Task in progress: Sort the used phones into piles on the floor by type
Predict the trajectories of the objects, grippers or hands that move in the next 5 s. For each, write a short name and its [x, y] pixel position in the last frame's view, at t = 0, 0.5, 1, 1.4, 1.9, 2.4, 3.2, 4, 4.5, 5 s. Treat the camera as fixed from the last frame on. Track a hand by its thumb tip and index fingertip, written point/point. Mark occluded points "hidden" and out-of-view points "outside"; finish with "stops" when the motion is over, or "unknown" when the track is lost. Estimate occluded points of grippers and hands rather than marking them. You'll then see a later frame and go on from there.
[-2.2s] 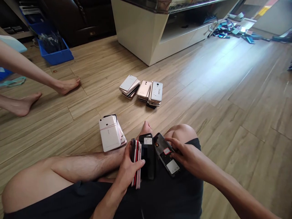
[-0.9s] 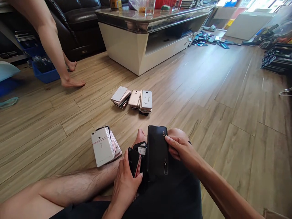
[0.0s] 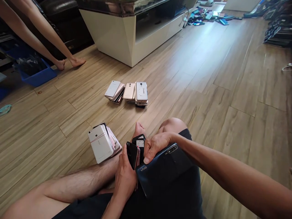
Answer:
dark blue Vivo phone: [163, 169] [164, 169] [163, 170] [163, 170] [162, 155] [161, 145] hidden hidden hidden hidden
stack of black, red and pink phones: [133, 156] [133, 156] [133, 156] [133, 155] [131, 163] [127, 167] [133, 159] [140, 159] [133, 145] [121, 125]
black phone: hidden hidden hidden hidden hidden hidden hidden [135, 161] [130, 146] [117, 127]
left hand: [138, 162]/[124, 145] [138, 164]/[124, 144] [139, 163]/[124, 144] [139, 163]/[123, 145] [136, 164]/[122, 145] [131, 163]/[122, 145] [134, 168]/[122, 145] [113, 149]/[107, 137] [98, 143]/[84, 135] [102, 141]/[82, 133]

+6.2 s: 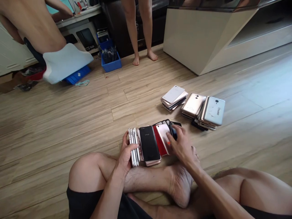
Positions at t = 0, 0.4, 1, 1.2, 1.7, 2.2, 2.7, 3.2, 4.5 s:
stack of white and pink phones: [136, 147] [139, 147] [140, 146] [141, 146] [138, 147] [136, 147] [135, 144] [133, 143] [128, 141]
black phone: [149, 143] [156, 140] [170, 138] [176, 135] stops
left hand: [138, 145]/[130, 131] [137, 145]/[129, 131] [137, 144]/[128, 131] [138, 144]/[128, 131] [124, 135]/[132, 136] [135, 137]/[133, 135] [128, 132]/[133, 135] [125, 132]/[130, 133] [126, 133]/[128, 132]
right hand: [167, 132]/[170, 126] [156, 136]/[157, 138] [172, 135]/[173, 133] [159, 141]/[160, 139] [139, 156]/[136, 143] [147, 157]/[142, 144] [140, 163]/[139, 144] [140, 156]/[143, 138] [146, 147]/[143, 138]

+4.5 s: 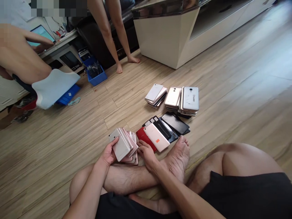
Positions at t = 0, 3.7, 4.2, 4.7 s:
stack of black, red and pink phones: [160, 133] [160, 133] [160, 133] [155, 138]
stack of white and pink phones: [124, 145] [117, 134] [116, 133] [116, 131]
left hand: [119, 138]/[122, 138] [111, 130]/[117, 129] [114, 124]/[114, 125] [114, 121]/[111, 123]
right hand: [138, 148]/[135, 139] [126, 129]/[129, 127] [124, 135]/[124, 134] [158, 121]/[157, 121]

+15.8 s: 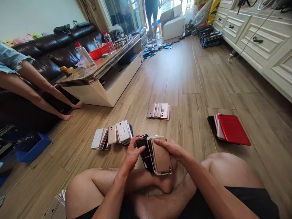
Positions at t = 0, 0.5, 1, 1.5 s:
banded bundle of gold phones: hidden [166, 152] [156, 140] [151, 140]
black phones with stickers: [145, 153] [140, 139] [138, 146] [139, 153]
left hand: [145, 146]/[143, 140] [132, 136]/[126, 132] [128, 138]/[124, 133] [133, 142]/[128, 138]

